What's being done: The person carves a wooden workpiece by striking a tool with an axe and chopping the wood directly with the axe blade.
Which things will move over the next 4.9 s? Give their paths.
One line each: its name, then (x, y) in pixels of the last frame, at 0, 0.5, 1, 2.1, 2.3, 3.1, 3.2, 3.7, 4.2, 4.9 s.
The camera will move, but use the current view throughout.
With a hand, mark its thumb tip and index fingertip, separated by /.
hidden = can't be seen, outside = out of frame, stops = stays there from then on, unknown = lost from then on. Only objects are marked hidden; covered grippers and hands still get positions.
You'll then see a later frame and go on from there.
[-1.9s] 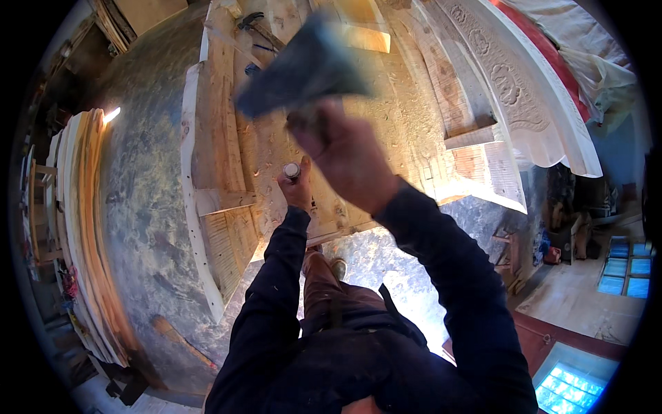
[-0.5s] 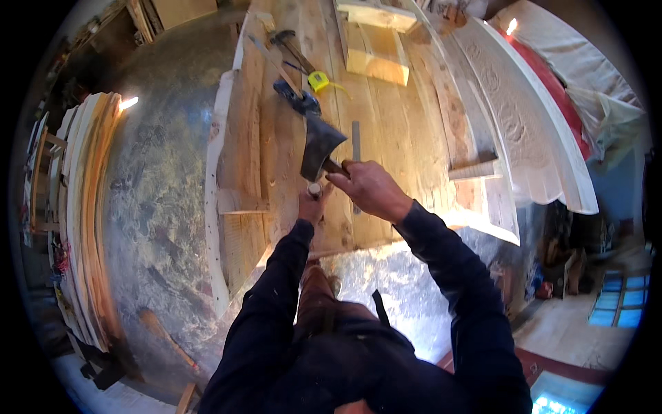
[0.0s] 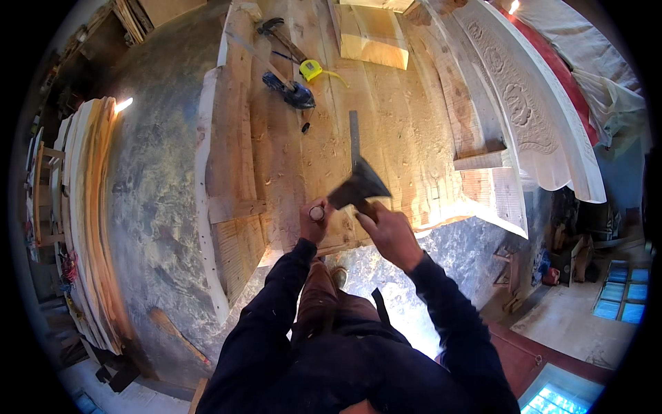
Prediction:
short axe with wooden handle: (361, 197) (404, 305) (402, 288) (441, 198) (363, 217) (406, 302) (400, 304) stops
chisel with round-capped handle: (317, 214) (300, 186) (302, 192) (325, 213) (323, 214) (281, 203) (276, 196) (293, 200) (294, 204) (294, 198)
left hand: (332, 203)/(325, 211) (311, 158)/(303, 171) (314, 175)/(310, 188) (344, 199)/(337, 211) (352, 203)/(343, 213) (283, 175)/(283, 191) (275, 169)/(277, 186) (297, 175)/(294, 190) (291, 181)/(294, 196) (294, 174)/(291, 188)
right hand: (360, 216)/(369, 213) (400, 313)/(401, 324) (397, 304)/(398, 302) (425, 204)/(400, 214) (356, 229)/(368, 227) (403, 312)/(407, 319) (397, 314)/(400, 319) (392, 313)/(399, 318) (394, 319)/(393, 316) (391, 317)/(393, 317)

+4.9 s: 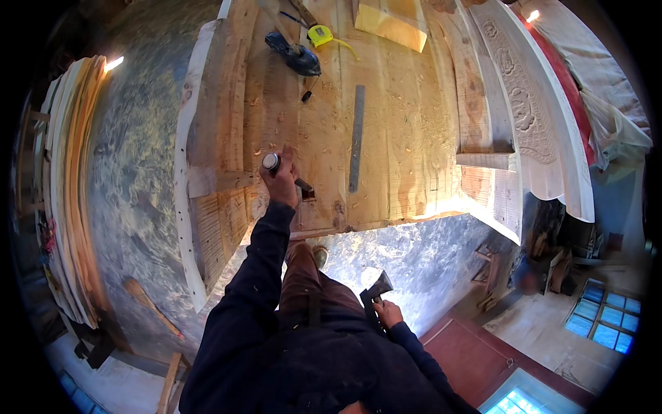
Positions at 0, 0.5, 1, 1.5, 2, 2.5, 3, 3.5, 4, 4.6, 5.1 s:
short axe with wooden handle: (378, 293) (375, 291) (372, 289) (385, 224) (306, 148) (331, 31) outside outside (375, 208) (381, 300) (382, 290)
chisel with round-capped handle: (287, 174) (291, 165) (307, 150) (301, 158) (302, 171) (298, 164) (302, 162) (301, 165) (300, 156) (287, 163) (294, 171)
left hand: (289, 147)/(285, 161) (293, 133)/(294, 148) (322, 133)/(318, 148) (317, 139)/(309, 150) (313, 154)/(314, 152) (311, 148)/(308, 158) (320, 149)/(315, 160) (320, 154)/(312, 167) (311, 130)/(306, 145) (292, 127)/(282, 145) (303, 145)/(298, 160)
right hand: (373, 307)/(375, 307) (374, 310)/(372, 307) (365, 303)/(375, 305) (380, 242)/(387, 247) (317, 172)/(331, 160) (285, 81)/(304, 72) (324, 38)/(330, 49) (367, 18)/(349, 53) (374, 240)/(369, 223) (376, 319)/(377, 316) (381, 310)/(380, 306)

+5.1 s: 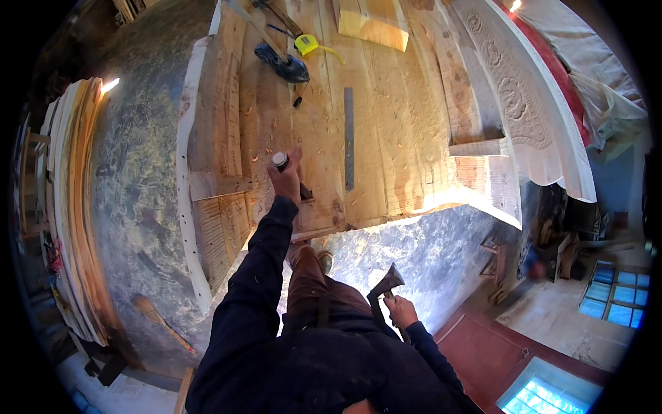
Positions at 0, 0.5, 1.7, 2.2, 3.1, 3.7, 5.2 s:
short axe with wooden handle: (388, 288) (404, 203) (392, 231) (392, 291) (383, 295) stops
chisel with round-capped handle: (290, 173) (298, 184) (328, 212) (262, 166) (280, 179) (282, 174) (305, 146)
left hand: (296, 147)/(293, 162) (314, 170)/(309, 185) (345, 204)/(338, 207) (264, 136)/(270, 153) (284, 155)/(279, 167) (281, 150)/(277, 160) (320, 131)/(317, 142)
right hand: (389, 308)/(387, 304) (393, 221)/(389, 223) (384, 249)/(389, 252) (389, 307)/(390, 305) (383, 310)/(382, 309) (382, 312)/(379, 310) (378, 309)/(383, 313)

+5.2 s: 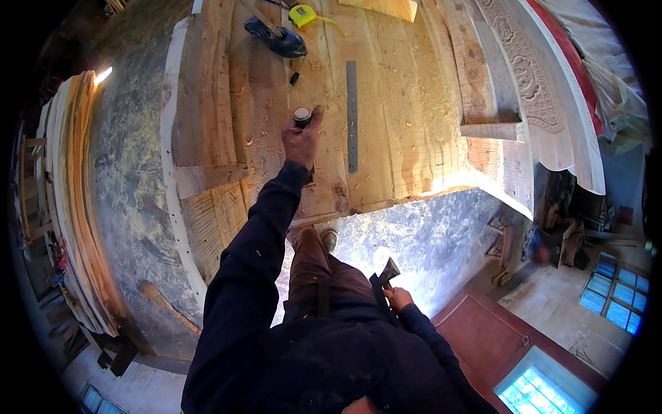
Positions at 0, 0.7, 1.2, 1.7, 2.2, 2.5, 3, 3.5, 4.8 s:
short axe with wooden handle: (387, 277) (387, 282) (386, 280) (386, 278) (387, 247) (402, 167) (310, 144) (311, 51) (434, 12)
chisel with round-capped handle: (303, 127) (289, 147) (289, 147) (297, 133) (302, 138) (298, 146) (298, 162) (295, 152) (300, 152)
left hand: (319, 111)/(316, 123) (294, 114)/(290, 132) (294, 113)/(290, 131) (312, 111)/(307, 127) (317, 120)/(313, 131) (315, 129)/(311, 140) (312, 144)/(311, 138) (313, 141)/(310, 146) (325, 142)/(321, 148)
right hand: (382, 293)/(387, 297) (381, 295)/(387, 300) (382, 294)/(387, 300) (385, 294)/(384, 295) (383, 261)/(390, 268) (385, 192)/(384, 192) (315, 168)/(323, 153) (279, 121)/(284, 97) (351, 76)/(340, 95)

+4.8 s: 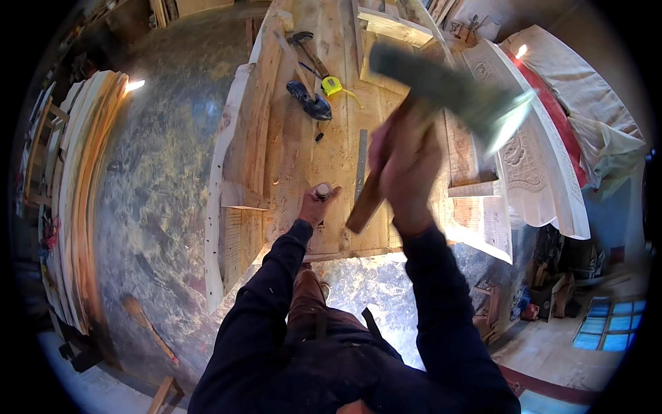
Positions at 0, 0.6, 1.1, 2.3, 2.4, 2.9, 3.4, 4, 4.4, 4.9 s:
short axe with wooden handle: (426, 103) (339, 177) (343, 193) (376, 315) (376, 316) (388, 236) (413, 82) (374, 85) (355, 161) (354, 171)
chisel with round-capped handle: (322, 196) (326, 202) (317, 211) (307, 194) (308, 195) (320, 180) (319, 181) (323, 191) (325, 198) (324, 204)
left hand: (342, 190)/(339, 195) (342, 189)/(338, 193) (335, 197)/(329, 205) (312, 167)/(306, 176) (314, 168)/(309, 177) (332, 170)/(329, 181) (331, 171)/(327, 184) (339, 183)/(331, 194) (340, 192)/(334, 199) (342, 201)/(333, 205)
right hand: (385, 133)/(375, 145) (353, 187)/(357, 184) (347, 216)/(352, 209) (372, 330)/(373, 333) (373, 330)/(374, 333) (386, 251)/(386, 265) (413, 75)/(394, 89) (372, 102)/(374, 122) (355, 175)/(365, 182) (355, 185)/(357, 187)

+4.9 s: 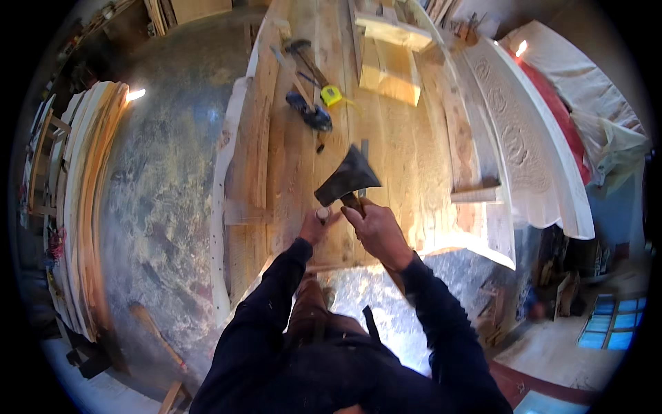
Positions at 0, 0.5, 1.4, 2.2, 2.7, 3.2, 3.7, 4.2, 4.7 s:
short axe with wooden handle: (349, 186) (362, 221) (378, 324) (377, 324) (378, 325) (376, 325) (401, 260) (362, 204) (358, 210)
chisel with round-capped handle: (322, 215) (319, 208) (302, 210) (331, 194) (326, 192) (322, 194) (324, 200) (329, 218) (328, 222)
left hand: (339, 212)/(331, 216) (336, 210)/(330, 214) (309, 186)/(301, 200) (345, 187)/(337, 200) (340, 181)/(333, 195) (338, 182)/(331, 194) (341, 192)/(334, 206) (346, 211)/(342, 214) (349, 216)/(340, 222)
right hand: (350, 201)/(353, 202) (359, 243)/(361, 238) (378, 342)/(376, 340) (377, 341)/(374, 339) (378, 343)/(376, 341) (376, 342)/(377, 342) (396, 275)/(395, 284) (361, 225)/(371, 229) (357, 232)/(368, 231)

